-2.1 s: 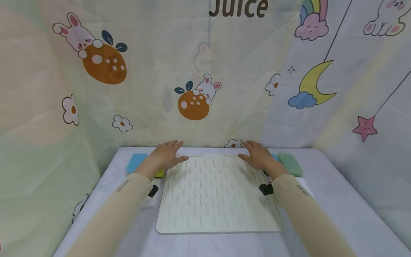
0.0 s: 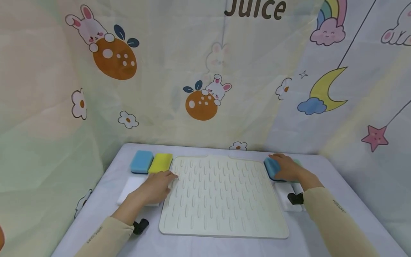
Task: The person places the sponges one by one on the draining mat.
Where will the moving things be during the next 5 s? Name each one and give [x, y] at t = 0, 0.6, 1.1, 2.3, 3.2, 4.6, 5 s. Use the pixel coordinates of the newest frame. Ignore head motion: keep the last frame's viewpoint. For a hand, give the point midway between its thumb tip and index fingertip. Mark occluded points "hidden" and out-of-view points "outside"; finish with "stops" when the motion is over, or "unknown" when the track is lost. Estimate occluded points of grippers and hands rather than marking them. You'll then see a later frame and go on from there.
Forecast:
blue sponge: [275, 169] [275, 169] [274, 168] [272, 164] [264, 163] [247, 166] [243, 168]
right hand: [274, 167] [278, 168] [277, 168] [276, 164] [265, 163] [247, 167] [242, 167]

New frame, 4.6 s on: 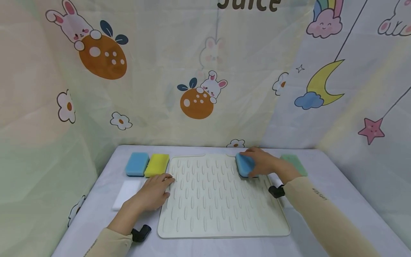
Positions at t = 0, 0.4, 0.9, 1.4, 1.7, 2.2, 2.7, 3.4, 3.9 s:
blue sponge: [246, 165] [242, 166] [238, 167] stops
right hand: [245, 165] [241, 166] [236, 167] [235, 168] [235, 168] [234, 168] [238, 166] [252, 162] [264, 161]

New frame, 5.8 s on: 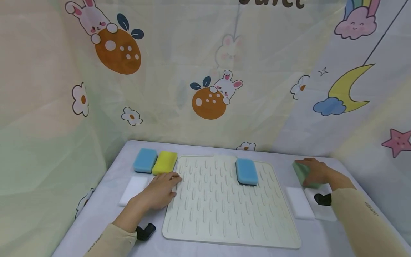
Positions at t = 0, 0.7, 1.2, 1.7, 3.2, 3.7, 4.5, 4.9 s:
green sponge: [306, 174] [304, 175] [305, 175] [304, 174] [289, 173] [283, 173] [275, 175] [272, 175]
right hand: [303, 175] [302, 174] [301, 174] [300, 171] [283, 170] [277, 171] [268, 172] [264, 172]

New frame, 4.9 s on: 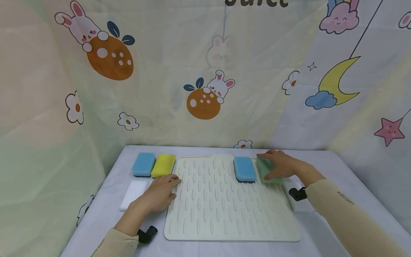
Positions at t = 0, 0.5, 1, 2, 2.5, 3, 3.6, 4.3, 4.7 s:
right hand: [262, 168] [259, 169] [258, 169] [258, 169] [263, 168] [270, 171] [278, 177] [287, 187] [290, 194]

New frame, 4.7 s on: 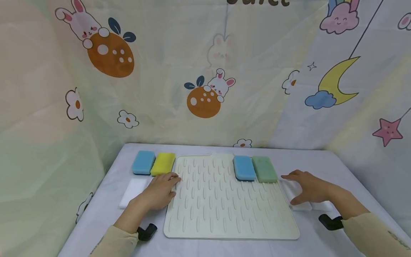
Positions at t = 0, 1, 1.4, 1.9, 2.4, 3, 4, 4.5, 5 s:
white sponge: [296, 196] [295, 194] [294, 194] [294, 193] [294, 192] [290, 194] [277, 194] [266, 195] [258, 196]
right hand: [289, 192] [290, 197] [289, 197] [289, 196] [288, 195] [284, 195] [270, 195] [259, 196] [251, 195]

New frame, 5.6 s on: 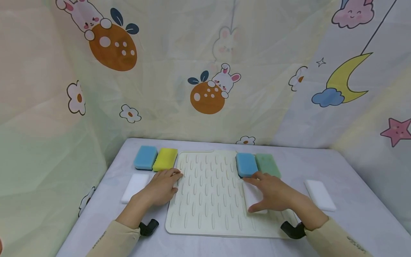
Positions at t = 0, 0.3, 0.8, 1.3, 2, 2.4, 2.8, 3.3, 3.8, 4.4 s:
right hand: [248, 196] [246, 196] [245, 197] [246, 197] [254, 192] [263, 189] [272, 188] [280, 187] [289, 187] [300, 190]

